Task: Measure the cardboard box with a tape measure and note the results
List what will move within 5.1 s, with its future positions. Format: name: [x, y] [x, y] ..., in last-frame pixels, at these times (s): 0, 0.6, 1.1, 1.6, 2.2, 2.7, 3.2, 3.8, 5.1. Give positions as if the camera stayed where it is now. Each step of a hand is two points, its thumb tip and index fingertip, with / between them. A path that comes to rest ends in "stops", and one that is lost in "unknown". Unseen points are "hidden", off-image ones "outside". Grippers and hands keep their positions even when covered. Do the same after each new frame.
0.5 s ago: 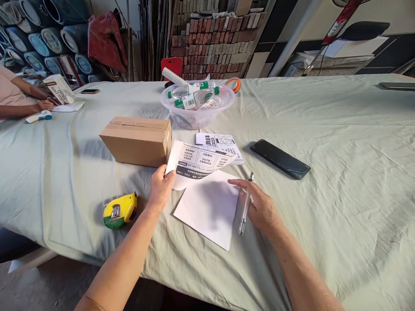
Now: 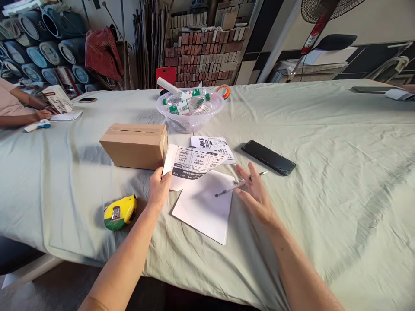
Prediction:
black and clear pen: [241, 184] [239, 189] [236, 190] [238, 189] [235, 191] [233, 199] stops
right hand: [236, 187]/[250, 162] [234, 184]/[241, 163] [231, 185]/[235, 165] [233, 186]/[237, 163] [228, 187]/[231, 167] [227, 191]/[222, 176] stops

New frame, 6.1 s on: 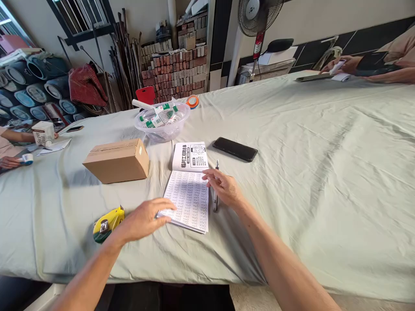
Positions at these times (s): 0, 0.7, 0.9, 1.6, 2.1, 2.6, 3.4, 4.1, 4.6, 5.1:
paper notepad with printed pages: [188, 188] [188, 188] [185, 185] [185, 189] [185, 188] [196, 187] [195, 182] [196, 181] [194, 182] [197, 184]
black and clear pen: [216, 186] [224, 180] [222, 182] [214, 190] [209, 200] [215, 173] [219, 171] [213, 162] [212, 165] [221, 165]
left hand: [170, 216]/[179, 209] [181, 157]/[179, 150] [172, 156]/[167, 151] [107, 230]/[104, 213] [161, 218]/[168, 217] [187, 182]/[191, 178] unknown
right hand: [209, 176]/[204, 174] [219, 171]/[212, 167] [215, 173]/[210, 169] [202, 181]/[200, 179] [196, 210]/[194, 194] [207, 166]/[204, 167] [206, 167]/[202, 156] [202, 162]/[206, 159] [202, 164]/[204, 160] [211, 161]/[208, 160]

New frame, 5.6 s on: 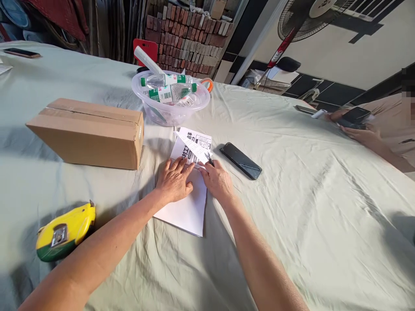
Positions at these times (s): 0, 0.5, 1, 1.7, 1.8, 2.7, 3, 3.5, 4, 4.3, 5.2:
brown cardboard box: [89, 133] [89, 133] [89, 133] [89, 133] [89, 133] [89, 133] [89, 133] [89, 133] [89, 133] [89, 133] [97, 145]
paper notepad with printed pages: [189, 186] [189, 187] [191, 187] [189, 182] [189, 183] [180, 182] [182, 182] [188, 185] [186, 181] stops
black and clear pen: [211, 161] [210, 157] [212, 141] hidden hidden hidden hidden hidden hidden [255, 176] [143, 171]
black smartphone: [241, 161] [241, 161] [241, 161] [237, 157] [237, 158] [212, 169] [215, 172] [213, 174] [216, 175] stops
left hand: [189, 182]/[192, 164] [190, 182]/[192, 165] [192, 181]/[192, 164] [191, 182]/[191, 164] [190, 182]/[190, 164] [190, 185]/[189, 164] [177, 194]/[172, 173] [184, 213]/[176, 195] [71, 203]/[62, 184] [9, 141]/outside [37, 142]/[45, 135]
right hand: [202, 169]/[200, 165] [200, 164]/[200, 159] [202, 145]/[202, 142] [237, 171]/[248, 154] [239, 172]/[248, 155] [213, 183]/[226, 173] [216, 190]/[230, 174] [214, 194]/[228, 176] [219, 191]/[231, 176] [239, 190]/[236, 174] [134, 127]/[140, 138]

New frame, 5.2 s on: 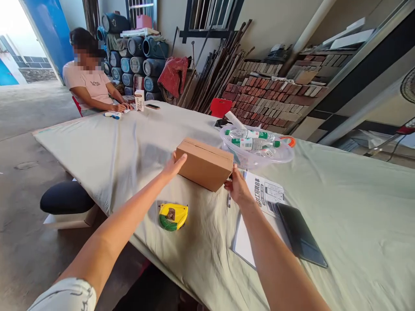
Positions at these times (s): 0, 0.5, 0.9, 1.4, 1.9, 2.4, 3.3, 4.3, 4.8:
brown cardboard box: [204, 163] [219, 192] [222, 194] [222, 194] [222, 194] [222, 194] [222, 194] [226, 195] [227, 196]
yellow and green tape measure: [172, 216] [172, 216] [180, 231] [242, 274] [251, 296] [244, 287] [172, 305] outside outside
black and clear pen: [230, 192] [259, 248] [286, 271] [275, 274] [297, 298] outside [273, 208] [269, 217] [268, 222]
right hand: [238, 160]/[230, 168] [269, 208]/[262, 207] [295, 246]/[277, 236] [259, 263]/[253, 259] [283, 306]/[280, 295] unknown

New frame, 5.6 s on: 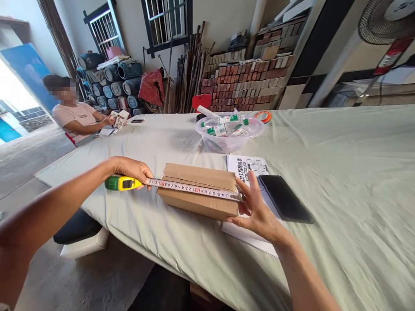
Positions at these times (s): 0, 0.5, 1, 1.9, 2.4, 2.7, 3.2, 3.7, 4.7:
brown cardboard box: [198, 190] [198, 191] [200, 186] [206, 178] [187, 171] [187, 168] stops
yellow and green tape measure: [124, 183] [127, 183] [141, 250] [188, 308] [171, 291] [209, 269] [218, 246] [227, 211] [229, 217]
black and clear pen: [243, 197] [240, 196] [247, 192] [262, 209] [237, 187] [288, 201] [274, 213] [250, 182] [235, 180]
left hand: [149, 188]/[149, 192] [150, 186]/[150, 191] [167, 220]/[164, 228] [194, 256]/[191, 269] [180, 252]/[181, 266] [224, 226]/[227, 235] [228, 212]/[227, 213] [232, 191]/[235, 191] [228, 191]/[232, 191]
right hand: [228, 215]/[251, 172] [226, 215]/[250, 172] [228, 198]/[255, 168] [257, 182]/[270, 172] [218, 188]/[231, 170] [283, 188]/[283, 180] [261, 196]/[259, 196] [245, 189]/[246, 188] [235, 185]/[232, 184]

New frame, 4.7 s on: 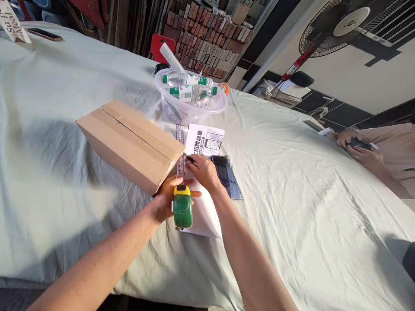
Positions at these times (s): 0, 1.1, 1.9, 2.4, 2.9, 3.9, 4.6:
yellow and green tape measure: [182, 207] [196, 194] [193, 195] [193, 197] [194, 199] [194, 201] [194, 197]
black and clear pen: [190, 159] hidden hidden [191, 136] [200, 131] [214, 128] hidden
left hand: [185, 177]/[188, 175] [204, 175]/[204, 173] [201, 173]/[200, 169] [197, 175]/[201, 173] [196, 170]/[195, 170] [195, 172]/[199, 167] [197, 174]/[198, 171]
right hand: [189, 165]/[186, 163] [224, 184]/[234, 170] [225, 182]/[237, 170] [198, 143]/[188, 136] [196, 140]/[200, 131] [207, 134]/[214, 137] [221, 179]/[239, 162]

